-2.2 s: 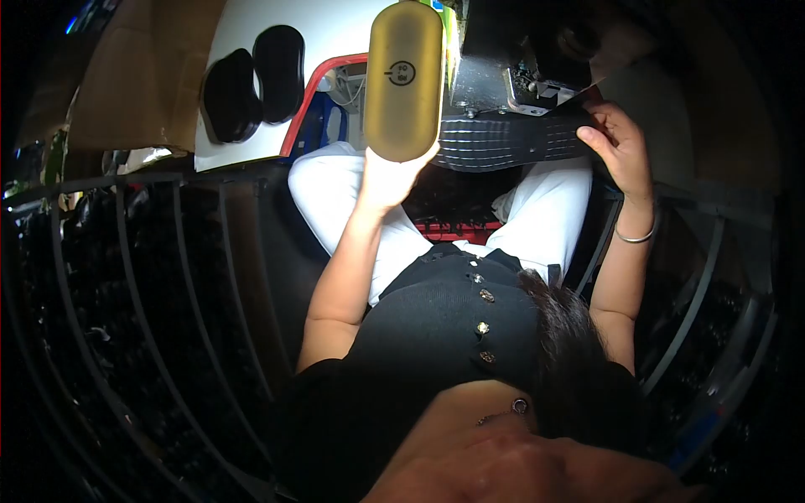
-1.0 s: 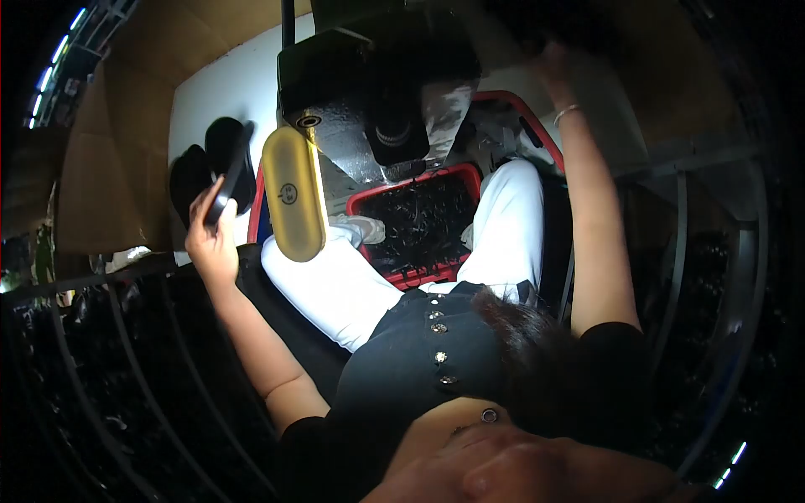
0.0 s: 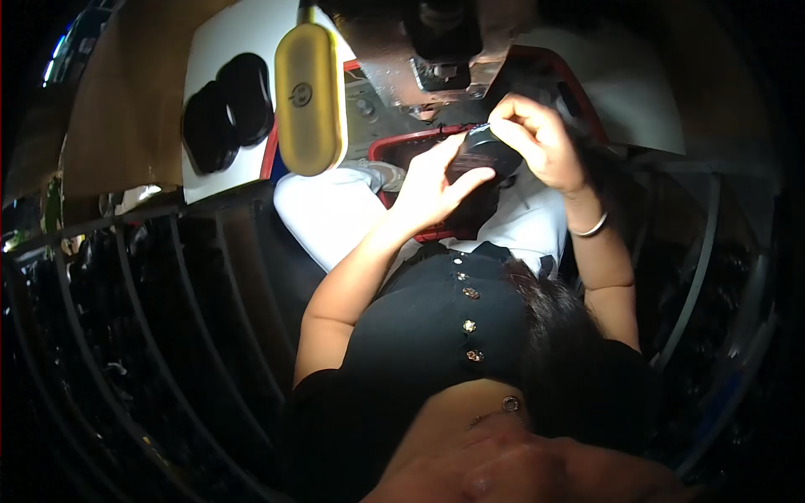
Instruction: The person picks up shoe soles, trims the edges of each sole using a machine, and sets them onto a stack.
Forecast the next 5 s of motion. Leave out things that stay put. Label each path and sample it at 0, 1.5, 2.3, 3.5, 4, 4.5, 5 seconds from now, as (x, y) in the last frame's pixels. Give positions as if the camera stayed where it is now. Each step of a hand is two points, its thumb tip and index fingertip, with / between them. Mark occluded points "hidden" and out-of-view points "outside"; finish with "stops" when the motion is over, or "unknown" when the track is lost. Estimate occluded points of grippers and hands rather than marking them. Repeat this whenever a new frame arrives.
black shoe sole: (493, 151) (412, 146) (450, 157) (417, 156) (337, 185) (206, 127) (208, 127)
left hand: (490, 175)/(477, 138) (354, 180)/(356, 160) (446, 146)/(442, 133) (375, 200)/(378, 189) (294, 188)/(287, 172) (226, 152)/(208, 146) (451, 196)/(429, 150)
right hand: (498, 125)/(501, 130) (445, 129)/(454, 109) (450, 212)/(444, 203) (437, 130)/(452, 124) (520, 44)/(528, 25) (566, 32)/(570, 24) (535, 124)/(543, 130)

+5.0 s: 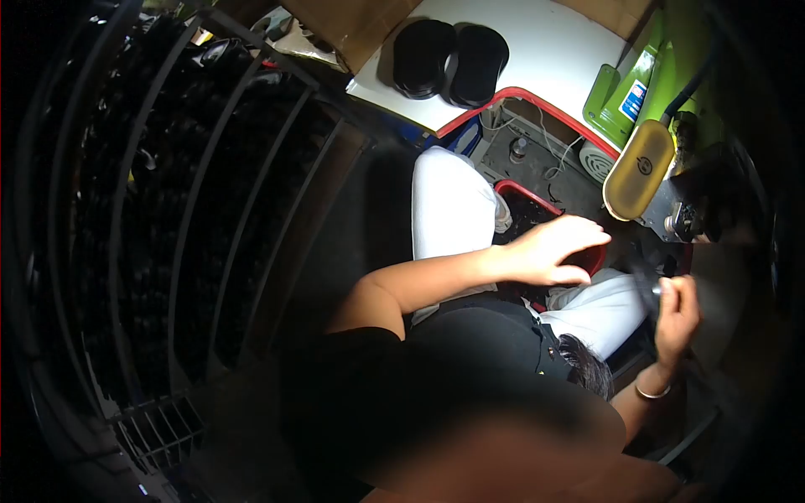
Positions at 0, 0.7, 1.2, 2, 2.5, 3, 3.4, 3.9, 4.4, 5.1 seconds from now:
black shoe sole: (649, 287) (591, 253) (628, 251) (588, 249) (620, 255) (588, 223) (578, 238) (507, 90) (498, 57) (495, 62)
black shoe sole: hidden hidden hidden hidden hidden hidden hidden hidden (737, 213) (730, 267)
left hand: (588, 279)/(603, 239) (613, 241)/(613, 230) (583, 223)/(575, 216) (616, 245)/(617, 218) (595, 228)/(592, 214) (526, 170)/(531, 164) (546, 253)/(554, 236) (490, 97)/(499, 78) (491, 108)/(492, 83) (545, 219)/(554, 210)
right hand: (668, 280)/(668, 287) (563, 293)/(563, 281) (671, 280)/(674, 272) (615, 222)/(623, 206) (650, 296)/(654, 287) (633, 253)/(646, 240) (608, 230)/(621, 228) (721, 220)/(738, 221) (716, 236)/(727, 235) (721, 272)/(735, 265)

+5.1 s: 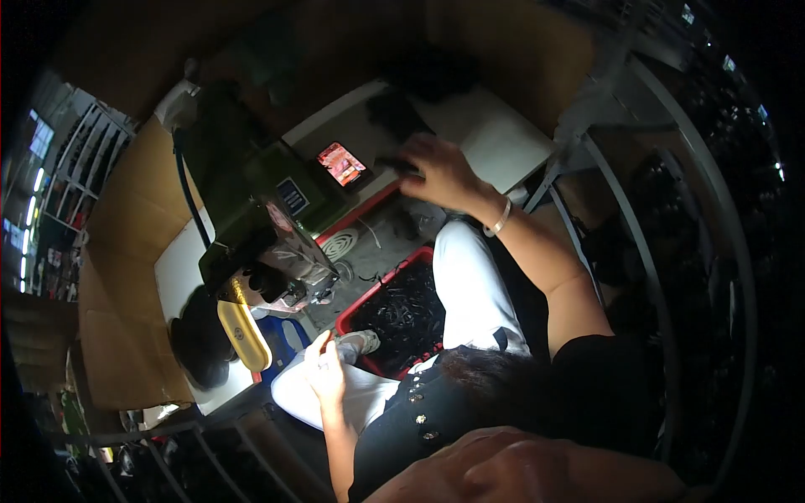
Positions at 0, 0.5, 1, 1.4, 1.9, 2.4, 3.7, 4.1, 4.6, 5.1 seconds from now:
black shoe sole: (400, 165) (368, 317) (376, 292) (349, 292) (330, 321) (359, 316) (344, 321) (177, 370) (187, 364) (192, 356)
black shoe sole: (398, 116) (398, 116) (398, 116) (398, 116) (398, 116) (398, 116) hidden hidden (427, 162) (361, 298)
left hand: (330, 345)/(326, 335) (358, 300)/(352, 293) (338, 312)/(328, 305) (309, 336)/(299, 325) (338, 354)/(334, 339) (348, 304)/(348, 295) (356, 317)/(349, 306) (186, 385)/(179, 378) (224, 381)/(216, 368) (373, 309)/(365, 305)
right hand: (403, 178)/(399, 158) (390, 348)/(385, 340) (432, 272)/(425, 254) (381, 249)/(373, 224) (330, 306)/(339, 287) (397, 346)/(391, 337) (337, 306)/(332, 288) (403, 148)/(400, 127) (434, 166)/(436, 152) (381, 318)/(368, 300)

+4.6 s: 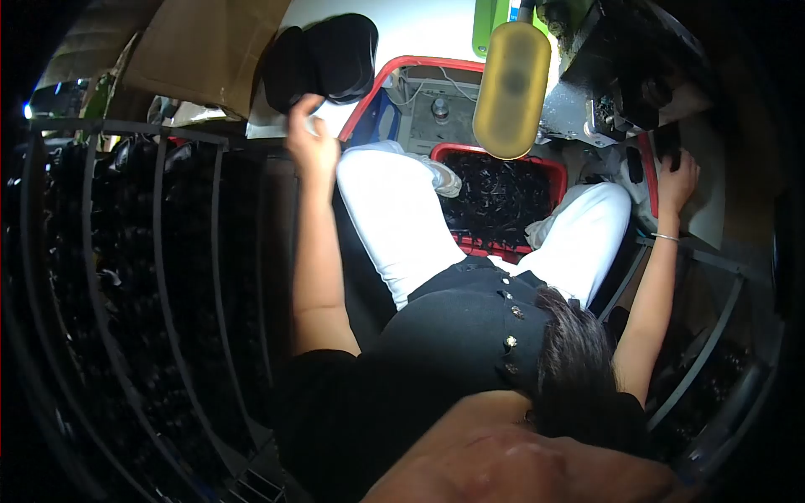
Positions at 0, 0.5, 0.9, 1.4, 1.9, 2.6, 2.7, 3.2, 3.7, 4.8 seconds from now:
black shoe sole: (667, 141) (561, 176) (544, 183) (563, 168) (512, 160) (572, 175) (575, 170) (485, 158) (530, 188) (346, 54)
black shoe sole: hidden (676, 138) (676, 138) (676, 138) (676, 138) (676, 138) (676, 138) (676, 138) (676, 138) (619, 207)
left hand: (314, 117)/(317, 98) (558, 195)/(547, 180) (542, 171)/(543, 156) (489, 168)/(484, 150) (487, 180)/(488, 159) (519, 165)/(506, 159) (510, 164)/(501, 161) (411, 156)/(417, 145) (532, 177)/(533, 156) (565, 228)/(582, 190)
right hand: (670, 150)/(680, 146) (548, 207)/(549, 178) (543, 229)/(539, 214) (618, 178)/(626, 167) (538, 158)/(542, 141) (628, 195)/(633, 181) (639, 180)/(642, 165) (544, 160)/(561, 159) (551, 149)/(563, 140) (605, 224)/(620, 218)

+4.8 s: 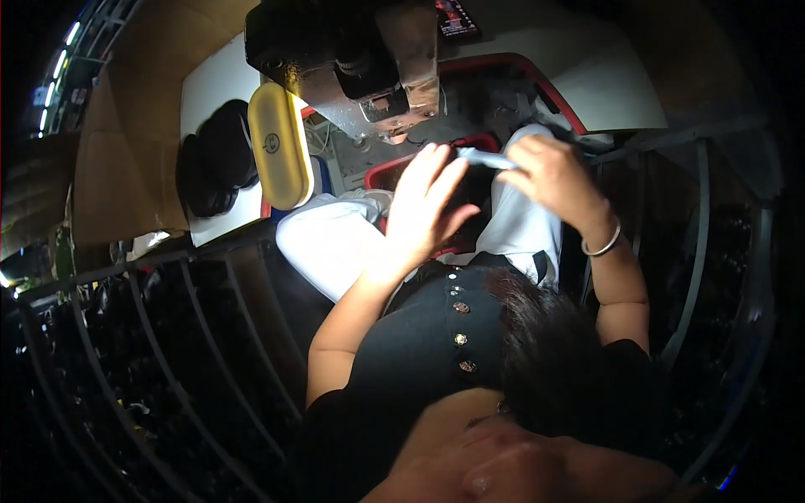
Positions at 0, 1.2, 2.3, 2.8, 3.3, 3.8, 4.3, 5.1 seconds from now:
black shoe sole: (488, 160) (452, 141) (429, 172) (435, 153) (373, 175) (339, 203) (195, 176) hidden
left hand: (469, 203)/(459, 161) (406, 168)/(396, 158) (423, 157)/(425, 145) (380, 180)/(376, 181) (337, 211)/(339, 201) (315, 199)/(310, 177) (205, 197)/(196, 190) (329, 230)/(316, 221)
right hand: (508, 177)/(520, 162) (535, 104)/(534, 74) (445, 207)/(441, 191) (510, 130)/(511, 115) (404, 154)/(434, 148) (441, 146)/(448, 124) (515, 126)/(516, 122) outside

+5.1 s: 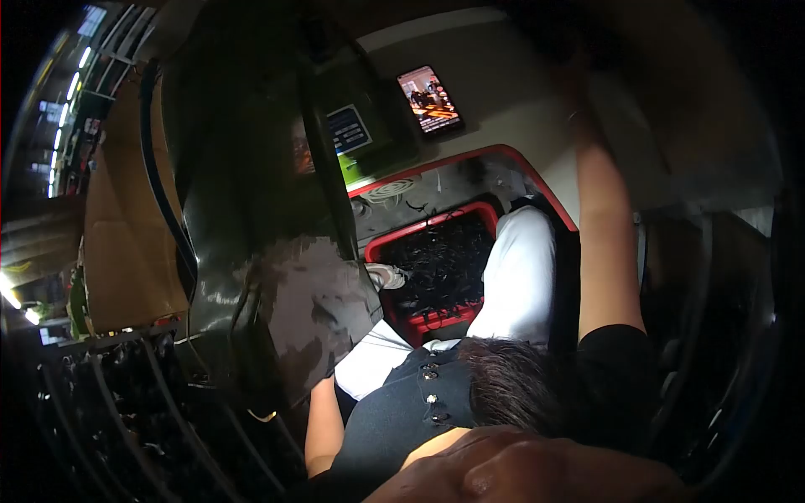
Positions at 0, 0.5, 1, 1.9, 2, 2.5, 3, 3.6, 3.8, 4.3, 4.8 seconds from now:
black shoe sole: hidden hidden (592, 145) (533, 225) (468, 282) (199, 267) (220, 279) stops
black shoe sole: hidden hidden hidden (584, 163) (584, 163) (584, 163) (577, 136) (408, 320) (403, 304) (420, 289) (374, 303)
bunch of black shoe soles: (566, 28) (562, 29) (589, 147) (580, 169) stops
left hand: (322, 326)/(311, 318) (343, 321)/(332, 308) outside (326, 422)/(340, 402) (381, 369)/(396, 347) (205, 273)/(184, 266) (249, 292)/(227, 282) (426, 324)/(420, 302) (398, 293)/(398, 284) (388, 300)/(378, 281) (332, 317)/(326, 302)
right hand: (541, 51)/(571, 29) (536, 55)/(560, 28) (590, 191)/(630, 156) (576, 272)/(582, 248) (524, 320)/(522, 297) (506, 211)/(517, 181) (593, 162)/(604, 147) (425, 317)/(423, 290) (414, 335)/(409, 316) (487, 287)/(483, 270) (419, 292)/(421, 262)

